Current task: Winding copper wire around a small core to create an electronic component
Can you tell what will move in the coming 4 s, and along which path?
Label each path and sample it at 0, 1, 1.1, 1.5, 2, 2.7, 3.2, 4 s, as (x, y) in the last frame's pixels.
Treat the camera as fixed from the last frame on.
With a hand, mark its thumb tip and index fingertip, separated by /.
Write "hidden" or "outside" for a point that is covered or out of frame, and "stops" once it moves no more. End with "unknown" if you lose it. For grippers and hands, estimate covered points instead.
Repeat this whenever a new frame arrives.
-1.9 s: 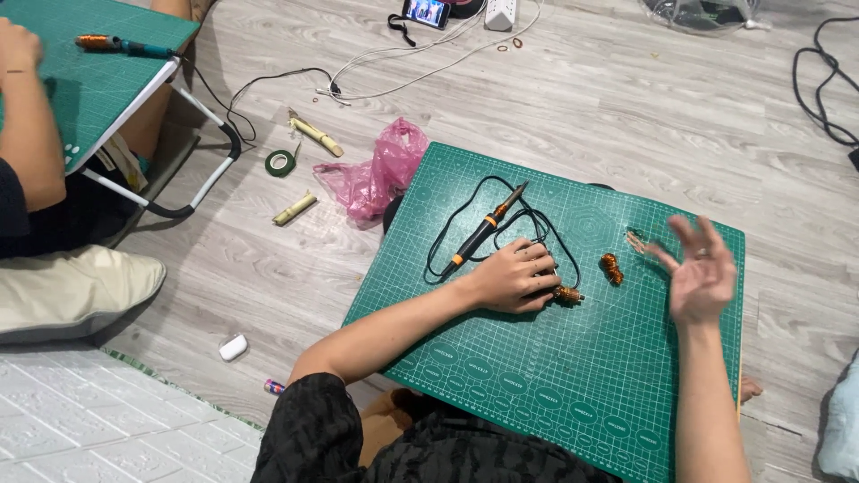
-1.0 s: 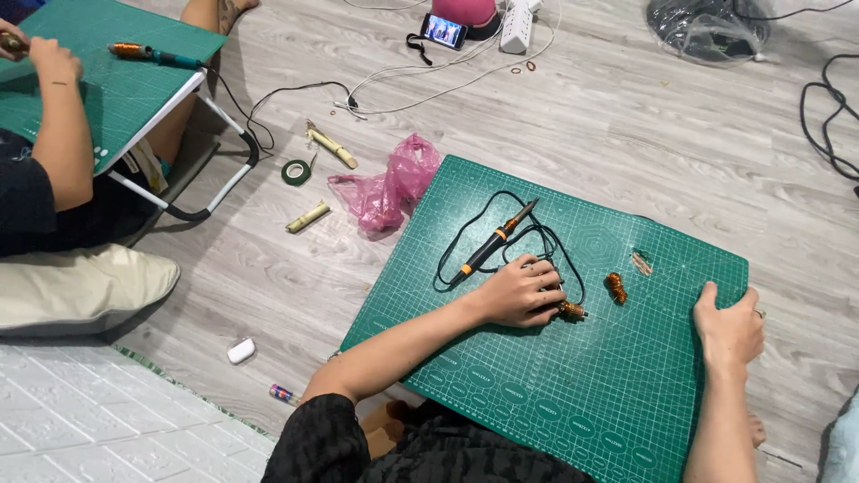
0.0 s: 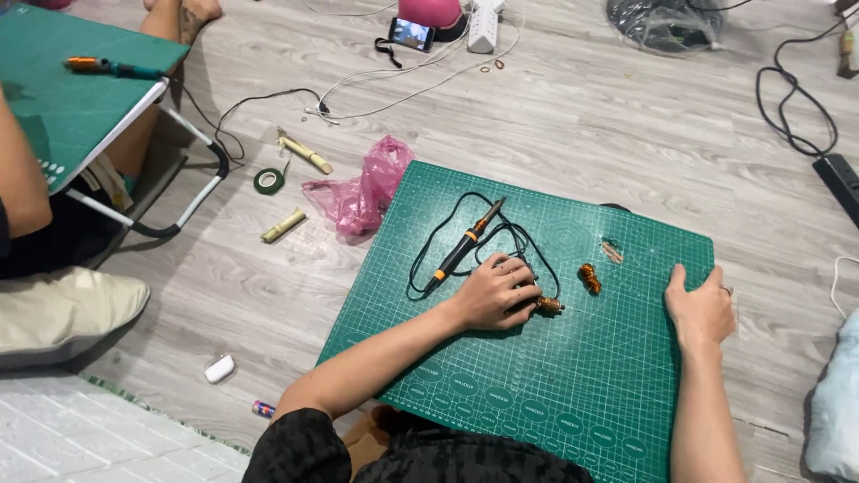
small bundle of copper wire: (589, 279) (589, 279) (589, 279) (589, 279) (589, 279) (589, 279) (589, 279) (582, 298)
left hand: (534, 305)/(539, 289) (534, 300)/(539, 287) (535, 300)/(539, 287) (534, 301)/(538, 289) (535, 301)/(538, 287) (537, 306)/(538, 288) (544, 308)/(553, 295) (546, 304)/(559, 293)
right hand: (681, 268)/(711, 272) (535, 481)/outside (529, 473)/outside (537, 480)/outside (543, 480)/outside (591, 456)/(557, 476) (576, 298)/(587, 304) (564, 312)/(568, 296)

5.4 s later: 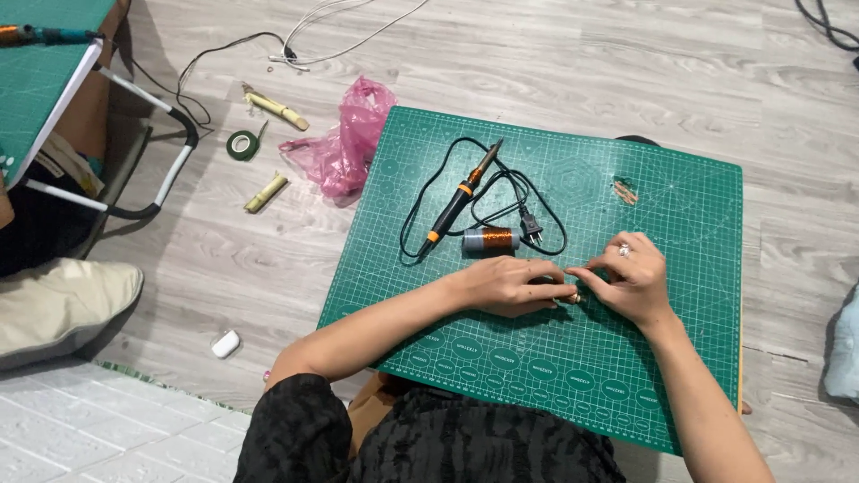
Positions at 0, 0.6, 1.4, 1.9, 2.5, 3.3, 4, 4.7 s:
dark brown handle-shaped core wound with copper wire: (556, 293) (550, 285) (539, 261) (552, 290) (548, 253) (552, 261) (540, 249) (531, 248)
left hand: (552, 302)/(572, 290) (550, 294)/(569, 260) (547, 273)/(548, 254) (543, 298)/(565, 284) (547, 267)/(559, 244) (538, 257)/(562, 244) (547, 252)/(549, 248) (544, 251)/(549, 252)
right hand: (571, 261)/(585, 266) (581, 265)/(600, 281) (581, 261)/(568, 259) (585, 250)/(590, 253) (576, 274)/(572, 272) (577, 265)/(579, 263) (586, 265)/(585, 255) (599, 271)/(600, 256)

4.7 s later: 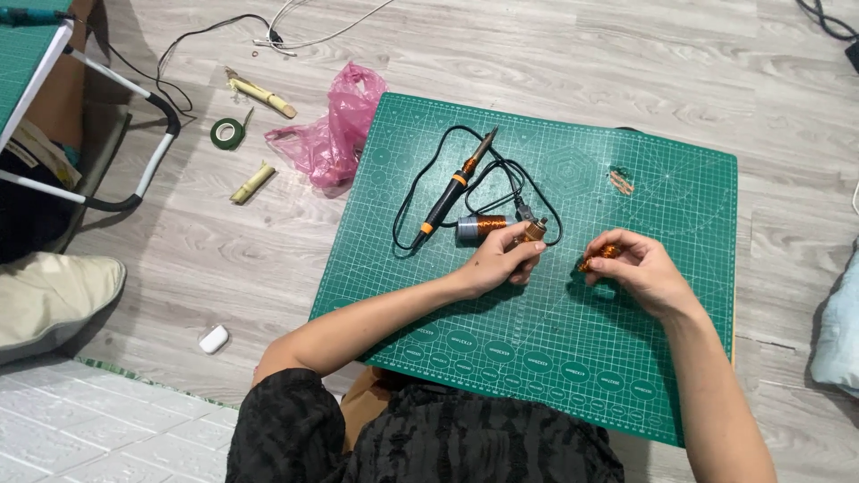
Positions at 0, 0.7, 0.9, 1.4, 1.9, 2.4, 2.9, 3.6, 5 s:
small bundle of copper wire: (599, 256) (599, 242) (599, 247) (590, 248) (600, 256) (600, 229) (600, 230) (645, 242) (655, 233)
right hand: (595, 264)/(597, 248) (600, 243)/(599, 231) (596, 246)/(598, 236) (595, 247)/(592, 236) (582, 245)/(583, 239) (589, 241)/(604, 219) (593, 236)/(607, 220) (651, 226)/(642, 216) (618, 235)/(636, 229)

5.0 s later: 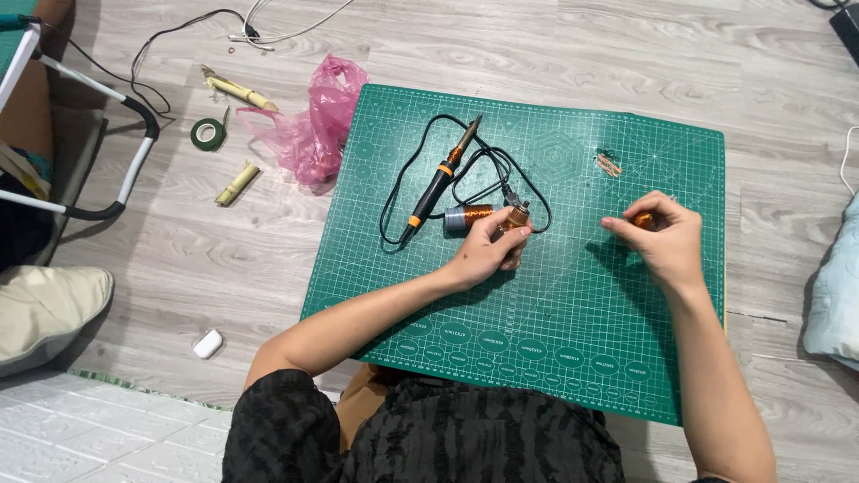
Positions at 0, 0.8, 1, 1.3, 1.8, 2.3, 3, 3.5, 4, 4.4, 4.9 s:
small bundle of copper wire: (643, 220) (665, 213) (664, 230) (690, 214) (694, 211) (698, 209) (696, 213) (695, 216) (707, 204) (715, 190) (698, 203)
right hand: (606, 224)/(624, 217) (638, 208)/(654, 207) (653, 205)/(666, 213) (656, 195)/(668, 205) (673, 189)/(683, 211) (677, 190)/(686, 198) (699, 185)/(711, 194) (703, 189)/(707, 192) (712, 206)/(712, 177) (702, 185)/(727, 162) (675, 194)/(690, 191)

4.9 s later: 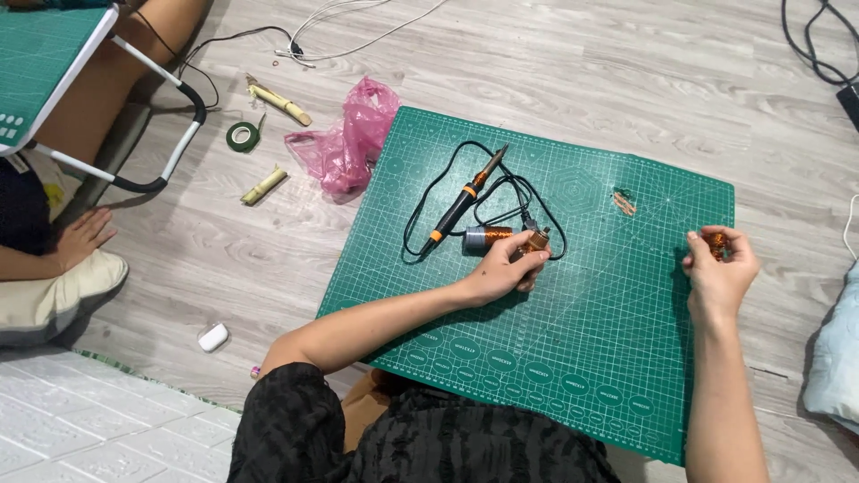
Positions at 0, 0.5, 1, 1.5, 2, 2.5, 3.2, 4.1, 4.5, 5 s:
dark brown handle-shaped core wound with copper wire: (530, 248) (530, 247) (529, 248) (533, 248) (531, 248) (530, 246) (531, 248) (479, 204) (409, 137) (398, 136)
small bundle of copper wire: (717, 244) (761, 257) (770, 260) (741, 246) (741, 231) (731, 243) (708, 260) (716, 250) (676, 256) (654, 262)
left hand: (546, 255)/(548, 257) (546, 255)/(549, 257) (546, 256)/(549, 257) (549, 256)/(550, 259) (547, 255)/(549, 258) (545, 255)/(549, 257) (547, 256)/(549, 258) (502, 207)/(508, 203) (422, 134)/(428, 132) (406, 129)/(413, 126)
right hand: (694, 234)/(709, 232) (746, 229)/(767, 229) (758, 235)/(767, 228) (746, 250)/(747, 219) (729, 227)/(751, 213) (704, 227)/(723, 234) (719, 246)/(709, 226) (698, 224)/(694, 244) (647, 246)/(651, 259) (627, 261)/(623, 255)

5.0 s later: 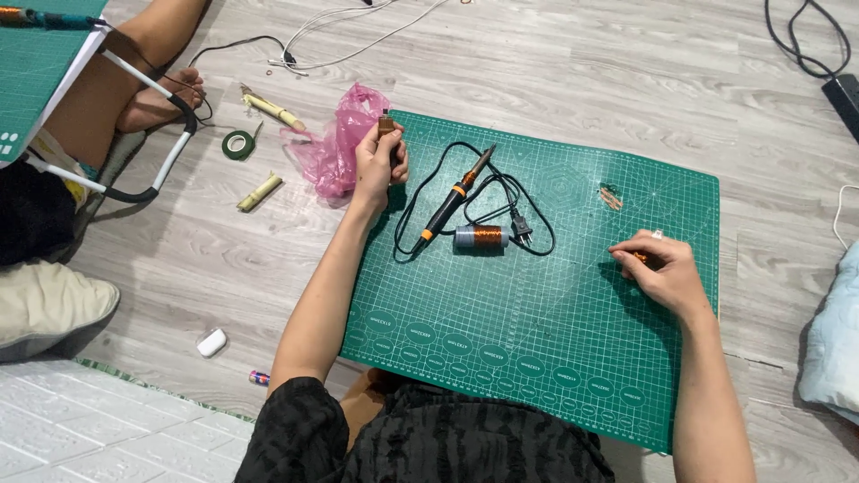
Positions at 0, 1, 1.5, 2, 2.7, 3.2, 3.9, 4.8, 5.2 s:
dark brown handle-shaped core wound with copper wire: (388, 138) (381, 139) (376, 139) (371, 138) (371, 139) (374, 138) (520, 237) (541, 288) (545, 297)
small bundle of copper wire: (643, 258) (674, 250) (677, 245) (625, 265) stops
left hand: (395, 131)/(403, 128) (386, 130)/(391, 128) (382, 129)/(387, 128) (376, 129)/(381, 131) (377, 131)/(383, 130) (381, 131)/(387, 132) (536, 246)/(539, 246) (545, 303)/(552, 285) (540, 314)/(558, 282)
right hand: (616, 257)/(612, 251) (642, 243)/(658, 248) (655, 238)/(668, 236) (645, 240)/(652, 226) (608, 252)/(607, 247) (644, 242)/(663, 269) (593, 265)/(577, 262) (565, 275)/(556, 269) (563, 269)/(567, 268)

